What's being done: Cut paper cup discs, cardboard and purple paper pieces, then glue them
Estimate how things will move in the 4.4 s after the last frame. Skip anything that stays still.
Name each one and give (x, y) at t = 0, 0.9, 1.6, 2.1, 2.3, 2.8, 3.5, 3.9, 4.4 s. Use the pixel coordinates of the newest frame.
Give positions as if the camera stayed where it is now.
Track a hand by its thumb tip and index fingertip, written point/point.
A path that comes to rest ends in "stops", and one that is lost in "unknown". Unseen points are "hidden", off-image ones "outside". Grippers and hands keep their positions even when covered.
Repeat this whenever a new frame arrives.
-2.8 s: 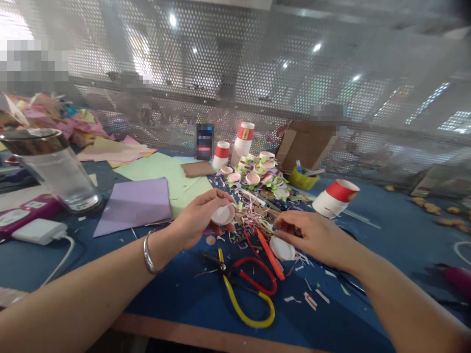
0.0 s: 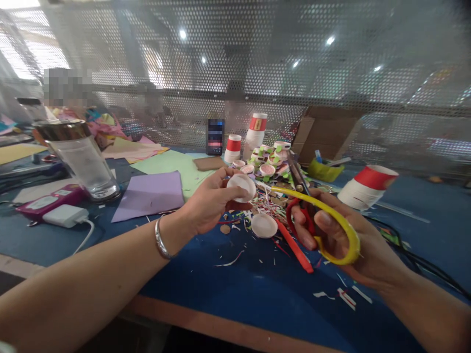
white paper cup disc: (241, 188) (257, 225) (251, 213) (248, 205) (251, 202) (251, 201) (259, 210) stops
scissors with red and yellow handles: (316, 214) (305, 226) (302, 239) (313, 215) (321, 214) (290, 223) (293, 229) stops
left hand: (252, 190)/(242, 178) (280, 215)/(270, 211) (283, 234)/(273, 225) (275, 197)/(261, 196) (269, 198)/(259, 191) (266, 200)/(254, 189) (275, 208)/(258, 197) (274, 210)/(257, 196) (275, 213)/(258, 200)
right hand: (311, 212)/(301, 201) (294, 213)/(287, 198) (283, 216)/(276, 219) (303, 205)/(289, 212) (312, 203)/(289, 205) (270, 226)/(280, 209) (282, 223)/(283, 217) (285, 225)/(291, 230) (296, 225)/(296, 232)

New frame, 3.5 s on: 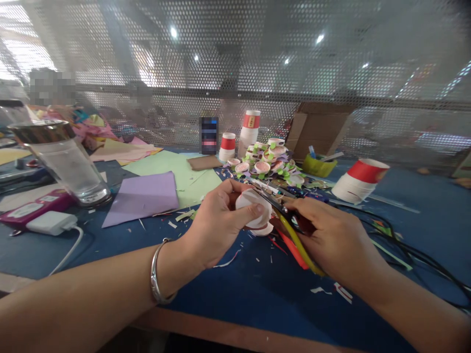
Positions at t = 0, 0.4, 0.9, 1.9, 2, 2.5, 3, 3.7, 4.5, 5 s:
white paper cup disc: (253, 209) (252, 210) (253, 210) (252, 212) (252, 212) (258, 223) (256, 221) (257, 216) (257, 219) (254, 214)
left hand: (269, 205)/(252, 195) (269, 208)/(251, 194) (270, 211)/(253, 199) (268, 208)/(252, 200) (268, 208)/(251, 200) (275, 218)/(257, 209) (273, 216)/(259, 205) (273, 215)/(264, 202) (275, 218)/(269, 208) (272, 209)/(266, 209)
right hand: (278, 220)/(279, 214) (280, 223)/(287, 227) (291, 222)/(292, 228) (287, 220)/(291, 223) (285, 219)/(290, 221) (286, 223)/(290, 225) (289, 223)/(297, 233) (294, 220)/(300, 232) (291, 222)/(301, 235) (289, 221)/(299, 230)

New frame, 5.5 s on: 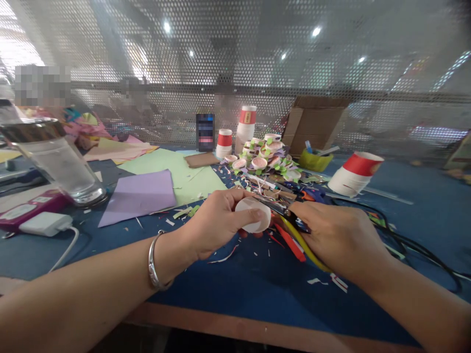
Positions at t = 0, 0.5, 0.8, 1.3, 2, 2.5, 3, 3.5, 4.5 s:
white paper cup disc: (252, 215) (253, 219) (253, 205) (256, 202) (261, 205) (263, 206) (265, 209) (266, 211) (267, 203)
scissors with red and yellow handles: (291, 223) (290, 224) (291, 220) (294, 218) (296, 219) (299, 220) stops
left hand: (271, 213)/(266, 213) (270, 220)/(269, 220) (277, 216)/(264, 196) (276, 221)/(262, 196) (282, 230)/(267, 197) (284, 230)/(272, 199) (283, 233)/(277, 206) (286, 237)/(271, 203) (284, 222)/(268, 194)
right hand: (287, 215)/(297, 226) (289, 216)/(294, 227) (286, 214)/(296, 226) (285, 213)/(294, 220) (287, 212)/(289, 214) (296, 213)/(304, 226) (291, 214)/(295, 220) (292, 213)/(294, 216) (297, 212)/(306, 225)

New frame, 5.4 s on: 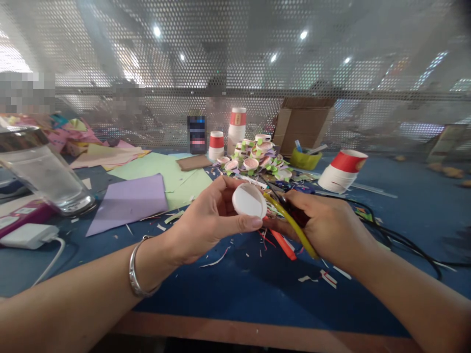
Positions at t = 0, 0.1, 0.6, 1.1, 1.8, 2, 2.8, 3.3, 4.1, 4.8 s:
white paper cup disc: (249, 202) (249, 201) (251, 201) (257, 211) (256, 203) (256, 203) (260, 208) (261, 213) (247, 209) (246, 218)
scissors with red and yellow handles: (289, 215) (290, 213) (284, 217) (287, 219) (291, 218) (291, 216) (295, 218) (296, 218) (292, 221) (285, 226)
left hand: (267, 222)/(251, 195) (267, 219)/(250, 193) (267, 220)/(253, 192) (274, 232)/(259, 201) (266, 213)/(258, 192) (264, 213)/(257, 195) (265, 216)/(266, 202) (263, 217)/(272, 207) (262, 206)/(265, 208) (261, 213)/(263, 220)
right hand: (265, 221)/(281, 215) (264, 224)/(282, 217) (262, 226)/(273, 212) (273, 215)/(272, 205) (279, 211)/(285, 218) (273, 214)/(279, 212) (281, 209)/(293, 219) (277, 213)/(287, 214) (275, 214)/(296, 225) (270, 218)/(283, 222)

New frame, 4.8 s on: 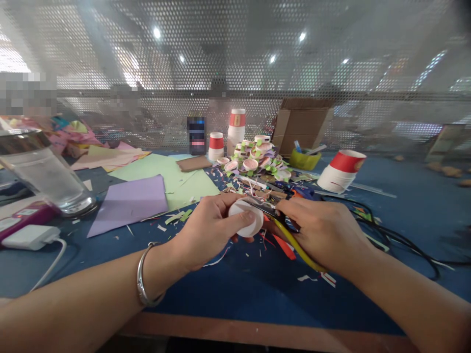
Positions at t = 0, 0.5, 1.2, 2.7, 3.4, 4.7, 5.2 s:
left hand: (260, 213)/(262, 220) (261, 211)/(260, 206) (264, 214)/(260, 209) (264, 214)/(257, 211) (263, 216)/(258, 213) (267, 223)/(261, 225) (265, 224)/(260, 223)

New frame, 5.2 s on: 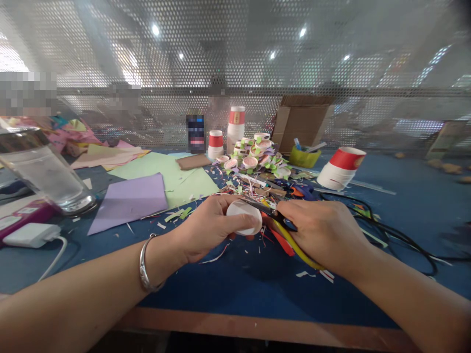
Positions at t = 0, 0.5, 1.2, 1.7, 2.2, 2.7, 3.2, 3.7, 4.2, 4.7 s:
left hand: (263, 221)/(259, 220) (262, 217)/(256, 214) (262, 220)/(256, 220) (262, 222)/(256, 222) (256, 208)/(252, 217) (260, 214)/(256, 222) (260, 215)/(261, 223) (258, 217)/(259, 222) (255, 210)/(252, 215) (252, 208)/(247, 211)
right hand: (273, 215)/(285, 226) (273, 214)/(288, 226) (268, 217)/(281, 222) (275, 215)/(286, 227) (271, 213)/(286, 225) (274, 217)/(285, 226) (276, 217)/(287, 228) (275, 217)/(287, 228) (268, 214)/(284, 222) (262, 218)/(279, 220)

